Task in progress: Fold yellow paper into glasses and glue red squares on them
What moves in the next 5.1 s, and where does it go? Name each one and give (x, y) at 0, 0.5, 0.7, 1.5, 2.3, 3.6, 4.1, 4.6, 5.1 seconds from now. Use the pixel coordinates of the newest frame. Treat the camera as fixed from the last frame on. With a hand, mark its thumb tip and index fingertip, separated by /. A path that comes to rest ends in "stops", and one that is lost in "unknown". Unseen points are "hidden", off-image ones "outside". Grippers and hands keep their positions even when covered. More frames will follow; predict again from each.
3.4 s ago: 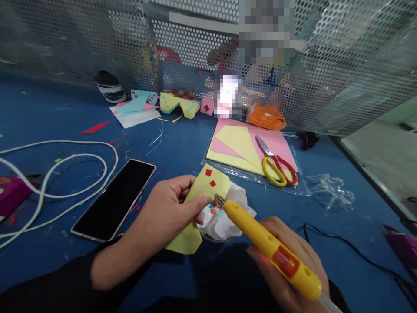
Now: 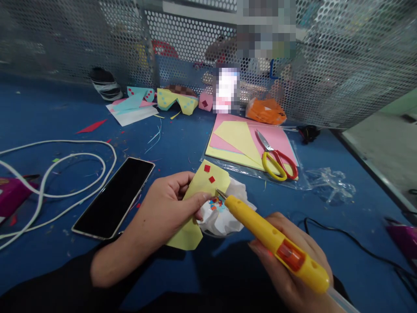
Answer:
yellow folded paper glasses: (197, 203) (196, 202) (196, 203) (195, 203) (192, 204) (193, 199) stops
yellow hot glue gun: (277, 242) (279, 241) (283, 241) (291, 231) hidden (344, 178) (348, 184) stops
left hand: (214, 193)/(213, 191) (213, 193)/(212, 191) (215, 193)/(212, 191) (214, 192)/(211, 190) (215, 193)/(209, 187) (213, 187)/(208, 183) (210, 186)/(206, 185) (208, 185)/(205, 182) (204, 185)/(205, 182)
right hand: (252, 240)/(259, 245) (255, 239)/(260, 242) (257, 240)/(261, 241) (266, 232)/(267, 237) unknown

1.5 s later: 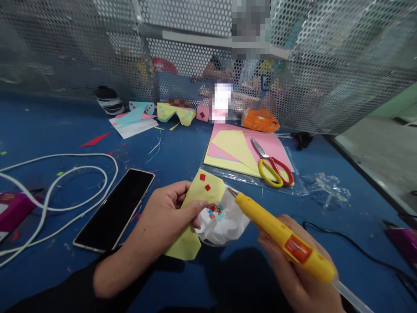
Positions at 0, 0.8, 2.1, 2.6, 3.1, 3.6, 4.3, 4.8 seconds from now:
yellow hot glue gun: (285, 237) hidden (337, 183) (342, 188) stops
left hand: (212, 201)/(209, 199) (213, 201)/(207, 195) (210, 196)/(206, 192) (208, 195)/(205, 194) (206, 193)/(203, 190) (203, 194)/(203, 191) (203, 194)/(202, 194) (211, 198)/(205, 194)

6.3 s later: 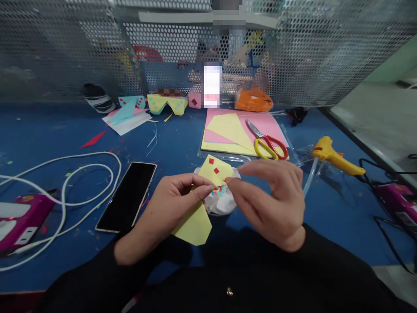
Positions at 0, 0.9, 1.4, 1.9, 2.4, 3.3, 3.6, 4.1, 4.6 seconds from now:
small red paper square: (225, 181) hidden hidden (216, 187) (219, 190) (228, 180) (221, 186) (219, 189) (220, 192)
right hand: (234, 180)/(228, 184) (220, 199)/(222, 209) (218, 193)/(219, 197) (232, 185)/(229, 183) (227, 187)/(225, 190) (235, 179)/(232, 183) (231, 185)/(228, 186) (230, 187)/(226, 188) (227, 189)/(225, 192)

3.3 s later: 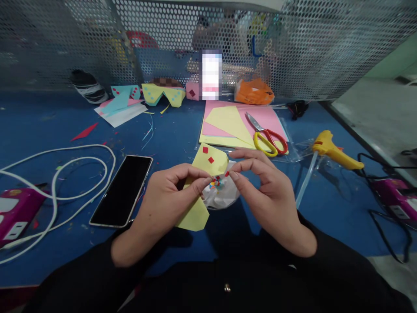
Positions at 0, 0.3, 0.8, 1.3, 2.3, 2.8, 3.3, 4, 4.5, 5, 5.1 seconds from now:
yellow folded paper glasses: (200, 188) (202, 186) (205, 189) (206, 189) (202, 200) (200, 203) stops
small red paper square: (227, 174) (220, 180) (217, 183) (218, 186) (229, 179) (222, 189) stops
left hand: (213, 179)/(211, 182) (216, 183)/(214, 183) (214, 185)/(215, 187) (213, 186)/(216, 190) (226, 191)/(219, 178) (221, 190)/(222, 185) (220, 189)/(221, 184) (222, 188)/(221, 185) stops
right hand: (234, 172)/(230, 176) (230, 179)/(226, 180) (228, 180)/(224, 182) (226, 183)/(223, 185) (232, 176)/(233, 182) (228, 184)/(227, 189) (226, 184)/(227, 189) (228, 181)/(230, 178) (225, 187)/(226, 169) stops

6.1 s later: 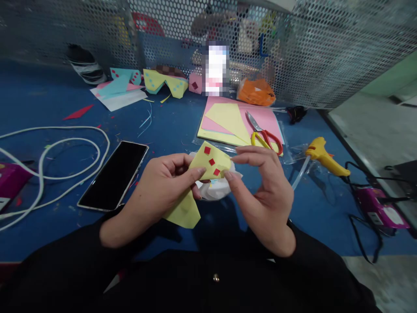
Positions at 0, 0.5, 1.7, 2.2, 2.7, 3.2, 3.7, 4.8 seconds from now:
yellow folded paper glasses: (196, 183) (198, 184) (195, 187) (194, 187) (194, 188) (193, 187) (188, 185) (214, 162)
small red paper square: (216, 172) (217, 175) (215, 170) (215, 171) (215, 172) (215, 171) hidden (242, 174)
left hand: (210, 168)/(206, 178) (213, 170)/(210, 180) (214, 172)/(211, 170) (213, 173)/(209, 171) (212, 173)/(210, 171) (212, 171)/(211, 168) (207, 166)/(206, 163) (165, 162)/(162, 149)
right hand: (229, 171)/(236, 157) (217, 174)/(226, 157) (218, 174)/(220, 172) (219, 173)/(218, 172) (223, 172)/(218, 174) (229, 174)/(226, 165) (211, 220)/(206, 171) (253, 148)/(255, 140)

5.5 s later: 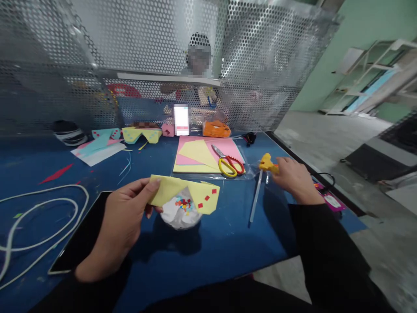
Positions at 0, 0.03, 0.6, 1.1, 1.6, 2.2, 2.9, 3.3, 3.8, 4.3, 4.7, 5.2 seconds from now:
yellow folded paper glasses: (185, 189) (186, 189) (192, 197) (190, 199) (182, 198) stops
yellow hot glue gun: (270, 165) (269, 165) (284, 157) (232, 183) (207, 211) (206, 210) (208, 210) (210, 211) stops
small red paper square: (201, 205) (200, 206) (202, 214) (198, 217) hidden hidden hidden hidden hidden hidden hidden hidden
left hand: (165, 180)/(162, 183) (166, 181)/(163, 184) (172, 193)/(175, 191) (172, 193)/(179, 193) (173, 195)/(182, 189) stops
right hand: (276, 171)/(275, 167) (277, 171)/(275, 170) (279, 164)/(286, 167) (225, 196)/(216, 187) (198, 217)/(201, 210) (197, 218)/(199, 212) (198, 218)/(202, 213) (200, 217)/(203, 214) stops

